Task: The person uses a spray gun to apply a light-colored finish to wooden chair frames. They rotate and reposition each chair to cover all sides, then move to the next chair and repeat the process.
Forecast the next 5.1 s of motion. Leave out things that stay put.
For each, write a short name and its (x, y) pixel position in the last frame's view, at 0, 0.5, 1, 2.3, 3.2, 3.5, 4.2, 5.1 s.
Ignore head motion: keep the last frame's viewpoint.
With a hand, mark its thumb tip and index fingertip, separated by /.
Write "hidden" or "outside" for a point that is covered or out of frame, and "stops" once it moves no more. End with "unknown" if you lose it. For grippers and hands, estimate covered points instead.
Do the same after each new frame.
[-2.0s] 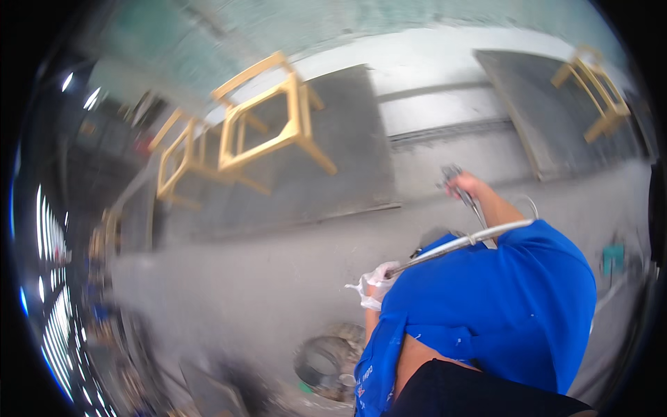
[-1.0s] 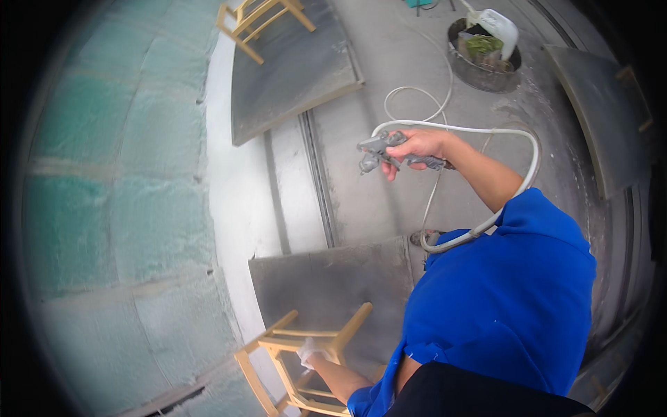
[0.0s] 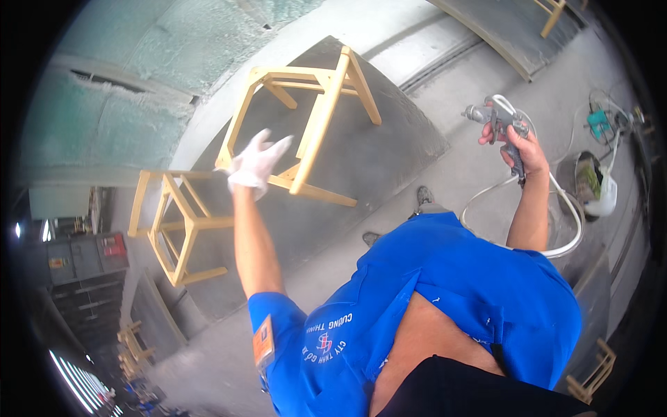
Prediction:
metal spray gun: (498, 121) (507, 134) (502, 137) (477, 202) (456, 225) (476, 217) (517, 168) (387, 65)
wooden chair frame: (297, 125) (324, 134) (347, 123) (347, 123) (347, 123) (347, 123) (401, 97) (319, 41)
wooden chair frame: (177, 224) (177, 224) (177, 224) (222, 236) (214, 235) (200, 241) (210, 238) (210, 238)
white spray hose: (573, 224) (574, 210) (582, 175) (542, 212) (550, 228) (573, 239) (596, 156) (483, 126)
left hand: (287, 149)/(268, 137) (334, 185)/(320, 169) (283, 174)/(241, 163) (200, 170)/(203, 179) (209, 288)/(200, 293) (183, 287)/(192, 286) (375, 202)/(370, 196) (285, 91)/(263, 92)
right hand: (512, 126)/(493, 105) (513, 127)/(496, 117) (511, 137)/(489, 127) (480, 199)/(468, 186) (457, 228)/(447, 208) (474, 219)/(466, 200) (516, 174)/(504, 154) (384, 71)/(386, 54)

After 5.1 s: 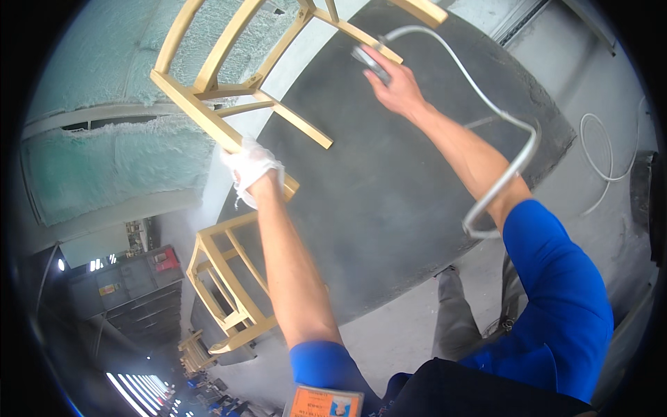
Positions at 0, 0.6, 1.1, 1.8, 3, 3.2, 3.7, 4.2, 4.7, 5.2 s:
metal spray gun: (371, 64) (341, 69) (420, 84) (376, 43) (315, 60) (352, 43) (365, 99) (372, 120) outside outside
wooden chair frame: (261, 68) (260, 61) (284, 48) (275, 57) (266, 53) (265, 52) (271, 49) (269, 47) (275, 22) (286, 12)
white spray hose: (529, 141) (458, 165) (476, 218) (447, 176) (448, 148) (488, 154) (474, 211) (463, 238) (542, 171) (555, 142)
left hand: (248, 139)/(228, 145) (238, 130)/(235, 134) (241, 127)/(231, 128) (235, 117)/(230, 120) (255, 128)/(242, 130) (257, 117)/(246, 122) (241, 104)/(244, 112) (249, 108)/(257, 106) (286, 108)/(269, 113) (284, 105)/(268, 117)
right hand: (369, 74)/(363, 48) (334, 78)/(341, 55) (410, 82)/(422, 74) (364, 43)/(372, 31) (309, 66)/(306, 46) (348, 52)/(348, 30) (359, 98)/(348, 95) (364, 121)/(375, 112) outside outside

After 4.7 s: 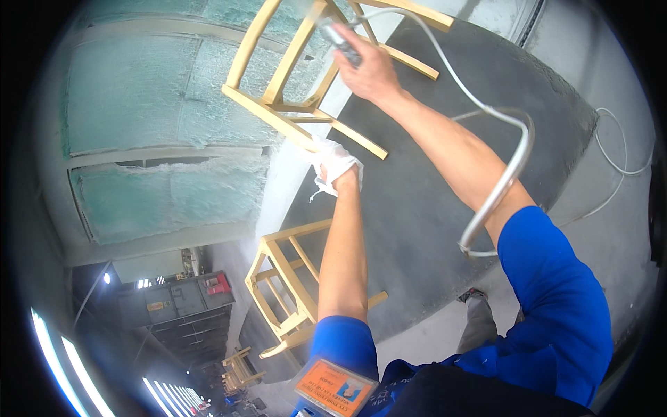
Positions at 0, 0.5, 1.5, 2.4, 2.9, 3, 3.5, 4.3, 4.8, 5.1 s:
metal spray gun: (340, 42) (296, 45) (470, 44) (629, 231) (623, 183) (621, 172) hidden outside hidden hidden
wooden chair frame: (307, 73) (314, 67) (323, 59) (401, 88) (434, 107) stops
white spray hose: (519, 156) (520, 129) (580, 270) hidden (615, 304) (624, 256) hidden hidden hidden hidden
left hand: (327, 139)/(314, 144) (324, 137)/(313, 147) (364, 161)/(347, 166) (444, 201)/(422, 205) (514, 210)/(508, 209) (555, 234)/(550, 239) (603, 240)/(599, 241) (617, 213)/(612, 219) (630, 204)/(624, 211) (624, 243)/(618, 251)
right hand: (335, 58)/(333, 29) (290, 59)/(279, 32) (452, 48)/(464, 22) (635, 242)/(625, 191) (625, 175)/(619, 169) (617, 165)/(614, 168) unknown

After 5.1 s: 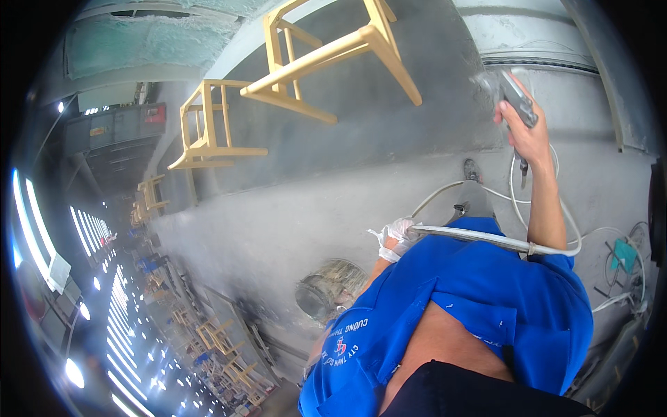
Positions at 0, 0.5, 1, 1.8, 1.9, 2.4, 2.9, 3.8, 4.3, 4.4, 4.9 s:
metal spray gun: (516, 100) (375, 139) (381, 152) (383, 175) (381, 181) (308, 205) (310, 177) (262, 141) (283, 94) (291, 96) (253, 109)
white spray hose: (500, 241) (416, 284) (366, 245) (313, 235) (311, 232) (277, 265) (271, 222) (241, 207) (249, 181) (253, 178) (243, 198)
left hand: (422, 231)/(416, 232) (368, 271)/(368, 268) (303, 264)/(304, 262) (268, 237)/(269, 237) (267, 233)/(267, 232) (267, 233)/(271, 229) (242, 208)/(244, 207) (230, 196)/(235, 194) (227, 212)/(231, 212) (227, 214)/(231, 215) (226, 210)/(228, 208)
right hand: (497, 102)/(495, 74) (361, 145)/(358, 132) (371, 151)/(375, 146) (379, 168)/(388, 168) (378, 172)/(387, 173) (296, 200)/(317, 189) (306, 170)/(313, 168) (258, 139)/(264, 132) (278, 91)/(286, 88) (286, 91)/(292, 90) (249, 110)/(258, 102)

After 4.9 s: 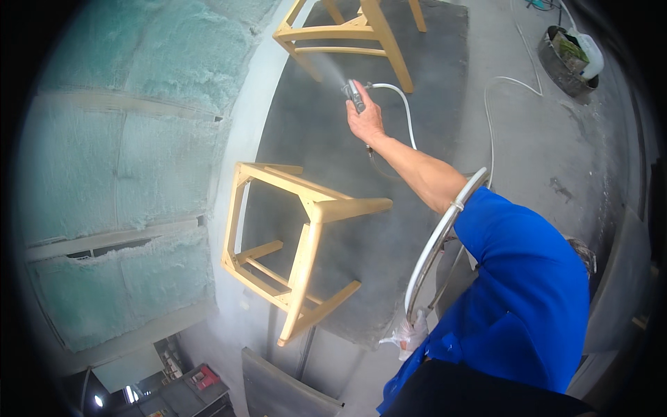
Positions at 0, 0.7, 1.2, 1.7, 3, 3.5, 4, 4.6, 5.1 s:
metal spray gun: (354, 97) (549, 76) hidden outside outside outside outside outside outside
wooden chair frame: (344, 33) (344, 33) (344, 33) (344, 33) (318, 95) (331, 33) (338, 11) (336, 18) outside
white spray hose: (446, 224) (579, 208) (614, 140) hidden hidden hidden outside outside outside
left hand: (421, 314)/(417, 315) (494, 219)/(486, 213) (425, 114)/(413, 121) (245, 29)/(241, 39) (303, 143)/(302, 150) (369, 30)/(381, 48) (397, 27)/(389, 36) (374, 48)/(371, 47) (334, 3)/outside
right hand: (350, 105)/(354, 82) (544, 86)/(540, 60) unknown

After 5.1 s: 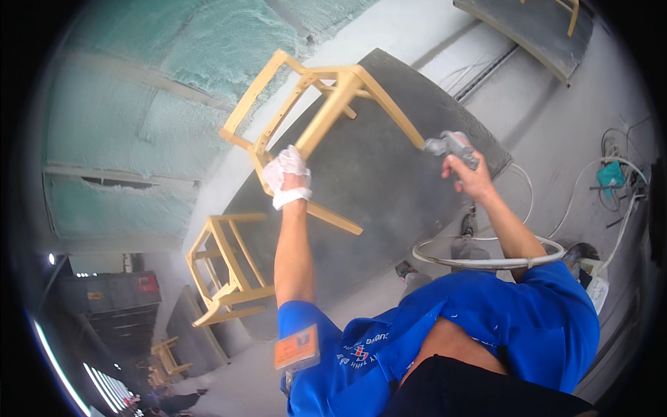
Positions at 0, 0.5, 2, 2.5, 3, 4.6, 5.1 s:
metal spray gun: (453, 150) (352, 113) (329, 132) (368, 133) (343, 121) (531, 141) (510, 122)
wooden chair frame: (313, 125) (313, 117) (306, 114) (295, 117) (301, 111) (353, 109) (367, 99)
white spray hose: (500, 263) (401, 205) (397, 207) (453, 199) (441, 188) (537, 261) (549, 208)
left hand: (297, 163)/(291, 158) (264, 123)/(249, 131) (269, 109)/(249, 120) (253, 107)/(231, 117) (262, 113)/(242, 125) (383, 156)/(372, 147) (495, 249)/(487, 254)
right hand: (448, 156)/(446, 138) (345, 114)/(350, 104) (324, 130)/(321, 132) (369, 138)/(358, 129) (345, 128)/(333, 113) (531, 133)/(519, 128) (505, 120)/(502, 117)

